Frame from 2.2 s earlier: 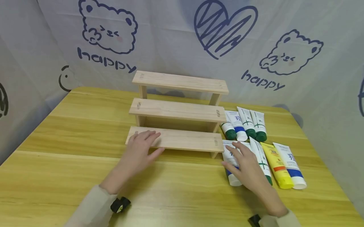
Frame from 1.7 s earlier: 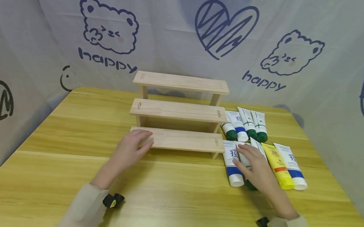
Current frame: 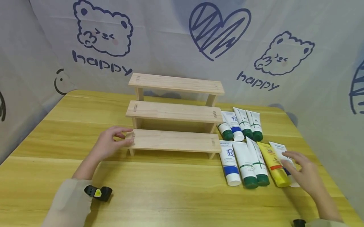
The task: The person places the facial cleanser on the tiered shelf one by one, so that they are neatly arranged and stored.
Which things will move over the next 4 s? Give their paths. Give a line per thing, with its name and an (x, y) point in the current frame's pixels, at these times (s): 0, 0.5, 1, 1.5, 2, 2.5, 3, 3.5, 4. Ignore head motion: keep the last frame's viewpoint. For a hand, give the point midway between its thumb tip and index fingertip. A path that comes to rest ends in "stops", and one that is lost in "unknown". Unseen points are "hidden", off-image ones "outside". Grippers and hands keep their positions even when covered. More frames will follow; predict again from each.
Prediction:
white tube with blue band: (283, 158) (283, 158) (283, 158) (283, 158) (286, 164) (287, 165) (295, 164) (303, 155) (309, 145)
right hand: (275, 154) (290, 155) (288, 159) (281, 159) (279, 160) (281, 158) (284, 155) (291, 148) (294, 143)

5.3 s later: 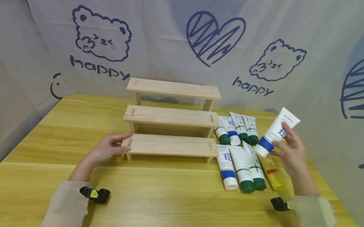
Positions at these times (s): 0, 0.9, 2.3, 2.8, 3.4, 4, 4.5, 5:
white tube with blue band: (277, 132) (250, 117) (214, 84) (200, 70) (191, 64) (178, 64) (175, 63) (164, 62)
right hand: (271, 129) (245, 115) (211, 87) (196, 74) (185, 71) (175, 71) (176, 78) (166, 76)

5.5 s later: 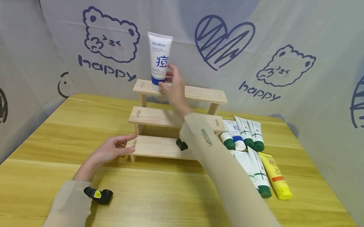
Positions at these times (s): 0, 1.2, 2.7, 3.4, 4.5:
right hand: (163, 75) (167, 83) (203, 108) (222, 123) (256, 151)

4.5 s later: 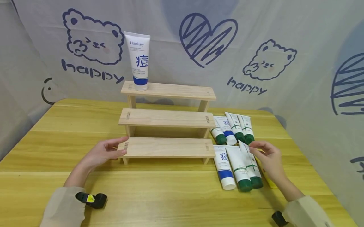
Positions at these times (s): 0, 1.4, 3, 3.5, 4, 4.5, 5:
yellow cleanser tube: (269, 178) (266, 166) hidden (276, 152) (275, 142) (271, 135) (263, 130)
right hand: (246, 144) (259, 160) unknown

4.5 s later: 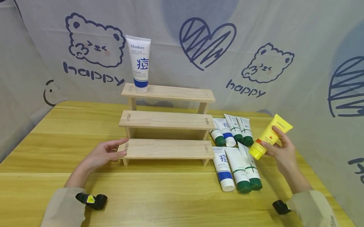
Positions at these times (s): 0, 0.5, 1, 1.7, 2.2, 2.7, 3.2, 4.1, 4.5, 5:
yellow cleanser tube: (270, 136) (262, 131) (251, 125) (236, 112) (227, 101) (219, 89) (210, 80) (192, 71) (186, 70) (179, 69)
right hand: (262, 135) (256, 130) (247, 124) (232, 109) (224, 101) (214, 92) (205, 84) (187, 76) (181, 76) (177, 75)

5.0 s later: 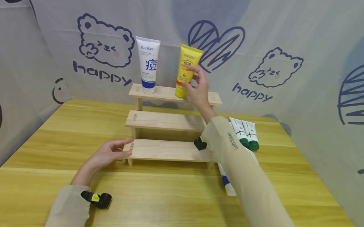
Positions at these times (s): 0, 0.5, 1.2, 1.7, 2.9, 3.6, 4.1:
yellow cleanser tube: (187, 71) (184, 70) (177, 69) stops
right hand: (184, 77) (184, 78) (179, 80) (182, 86) (203, 104) (213, 121) (223, 132)

